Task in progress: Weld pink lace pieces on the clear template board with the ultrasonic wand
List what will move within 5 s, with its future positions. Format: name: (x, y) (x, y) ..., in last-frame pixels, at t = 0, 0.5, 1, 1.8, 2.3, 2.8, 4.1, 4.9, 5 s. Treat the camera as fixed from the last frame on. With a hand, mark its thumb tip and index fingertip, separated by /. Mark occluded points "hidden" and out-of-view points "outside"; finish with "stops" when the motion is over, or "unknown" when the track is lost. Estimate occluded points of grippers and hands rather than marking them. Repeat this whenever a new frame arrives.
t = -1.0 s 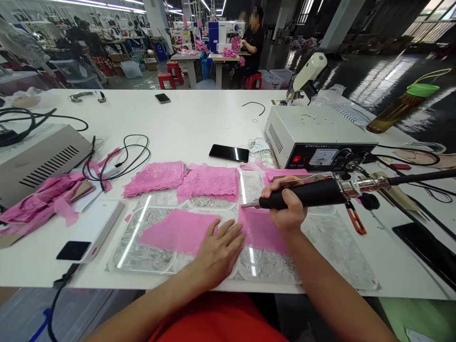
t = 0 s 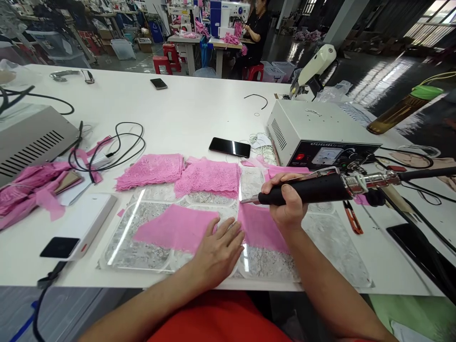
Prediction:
black ultrasonic welding wand: (311, 190) (312, 195) (307, 195) (308, 200) (345, 195) (340, 192) (395, 199) (408, 204) (407, 203)
left hand: (242, 244)/(246, 237) (237, 260)/(244, 250) (237, 261)/(244, 249) (238, 261)/(244, 250) (244, 222)/(253, 217) (250, 224)/(253, 215) (271, 229)/(276, 224) (280, 234)/(283, 221) (281, 235)/(284, 221)
right hand: (283, 185)/(285, 182) (287, 194)/(284, 189) (282, 194)/(282, 191) (283, 202)/(280, 198) (317, 188)/(315, 182) (313, 188)/(310, 182) (364, 192)/(358, 186) (374, 195)/(367, 189) (374, 196)/(366, 188)

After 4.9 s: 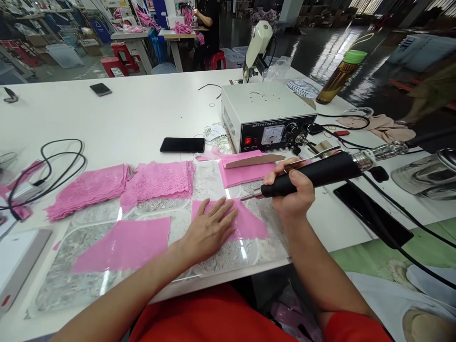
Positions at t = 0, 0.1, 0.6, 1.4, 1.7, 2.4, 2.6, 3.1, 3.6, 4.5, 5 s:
black ultrasonic welding wand: (317, 174) (317, 172) (315, 173) (301, 175) (297, 176) (294, 177) (295, 177) (294, 178) (281, 182) (311, 180) (344, 198)
left hand: (233, 226)/(238, 211) (234, 227)/(239, 211) (235, 228)/(239, 213) (237, 230)/(239, 213) (237, 230)/(239, 213) (239, 233)/(239, 213) (235, 234)/(235, 212) (216, 234)/(217, 213) (210, 231)/(213, 213) (222, 248)/(227, 225) (258, 267)/(264, 242)
right hand: (291, 171)/(289, 166) (291, 172)/(289, 165) (289, 173)/(288, 165) (284, 175)/(282, 167) (281, 176)/(280, 169) (279, 179)/(278, 173) (279, 177)/(278, 173) (277, 177)/(277, 174) (269, 180)/(267, 174) (294, 178)/(291, 172) (318, 197)/(314, 188)

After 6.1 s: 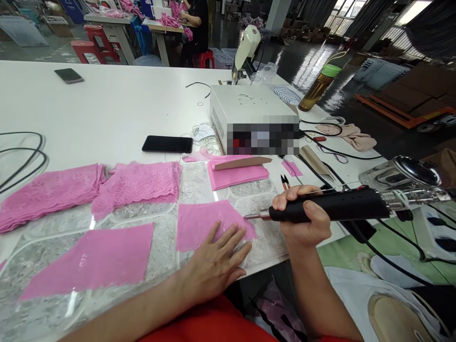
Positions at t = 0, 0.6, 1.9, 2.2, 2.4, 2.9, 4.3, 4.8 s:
black ultrasonic welding wand: (332, 206) (331, 206) (329, 226) (304, 230) stops
pink lace panel with mesh layer: (212, 224) (212, 224) (206, 222) (192, 231) (166, 219) (121, 246) (48, 178) (59, 197)
pink lace panel with mesh layer: (96, 259) (96, 259) (96, 259) (96, 259) (96, 259) (96, 259) (31, 187) hidden
left hand: (247, 271)/(252, 246) (247, 271)/(252, 245) (246, 236)/(248, 235) (199, 207)/(203, 210) (145, 200)/(143, 204) (54, 264)/(51, 268) outside (81, 222)/(86, 218)
right hand: (304, 204)/(301, 196) (305, 204)/(302, 198) (337, 224)/(325, 213) unknown

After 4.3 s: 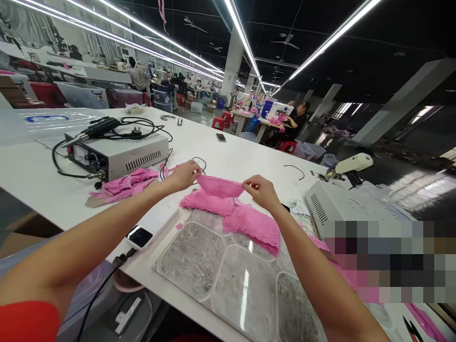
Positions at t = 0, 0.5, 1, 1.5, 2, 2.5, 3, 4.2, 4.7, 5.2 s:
pink lace panel with mesh layer: (220, 186) (210, 195) stops
thin pink lace piece: (252, 224) (252, 224) (252, 220) (253, 223) (221, 264) (221, 264) (221, 264) (215, 254) (220, 253) (220, 253)
thin pink lace piece: hidden hidden hidden hidden (258, 225) (251, 222) (258, 224) (318, 312) (341, 329) (312, 287)
left hand: (198, 176)/(199, 180) (223, 221)/(223, 219) (240, 219)/(235, 219) (228, 224)/(226, 232) (227, 236)/(226, 234) (238, 217)/(235, 211) (238, 226)/(237, 232) (256, 295)/(262, 279) (297, 322)/(293, 325) (285, 270)/(282, 271)
right hand: (243, 187)/(241, 190) (254, 223)/(251, 222) (253, 234)/(254, 224) (265, 242)/(256, 238) (255, 254)/(246, 252) (247, 218)/(244, 212) (263, 226)/(258, 226) (345, 290)/(342, 298) (373, 315)/(367, 320) (346, 309)/(346, 320)

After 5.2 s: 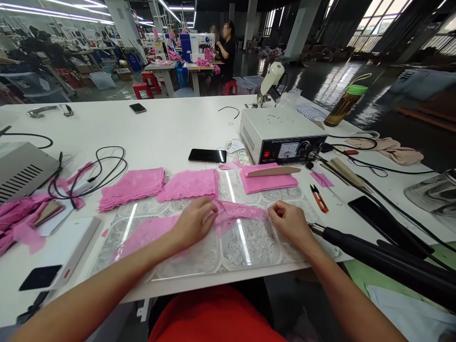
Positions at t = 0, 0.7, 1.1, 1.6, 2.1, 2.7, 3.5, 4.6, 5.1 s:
thin pink lace piece: (239, 213) (233, 229) (230, 228) (229, 230) (230, 228) (230, 231) stops
brown cardboard strip: (273, 171) (273, 171) (273, 171) (273, 171) (273, 171) (273, 171) (272, 171) (270, 185) (270, 188)
left hand: (216, 215)/(216, 215) (215, 245)/(215, 253) (215, 249)/(216, 255) (215, 250)/(218, 251) (211, 262)/(220, 256) (220, 253)/(226, 247) (241, 186)/(245, 190) (257, 176)/(255, 170) (254, 171)/(252, 168)
right hand: (268, 211)/(270, 217) (271, 224)/(269, 225) (255, 227)/(247, 218) (245, 243)/(239, 245) (226, 249)/(227, 255) (248, 245)/(235, 234) (264, 180)/(258, 174) (264, 177)/(260, 174) (267, 185)/(261, 181)

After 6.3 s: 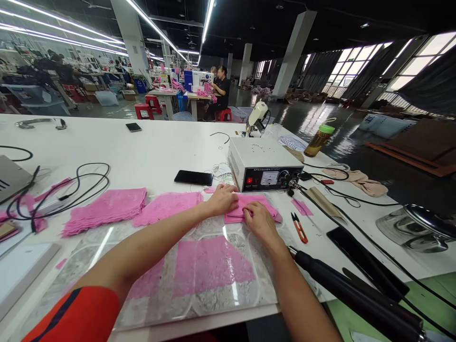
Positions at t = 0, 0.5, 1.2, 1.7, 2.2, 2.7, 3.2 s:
left hand: (237, 204)/(235, 204) (240, 200)/(240, 194) (240, 196)/(240, 191) (241, 195)/(240, 190) unknown
right hand: (246, 210)/(242, 213) (247, 209)/(243, 209) (243, 210)/(242, 202) (248, 212)/(243, 204) (242, 208)/(242, 206) (246, 205)/(243, 205) (239, 211)/(235, 212)

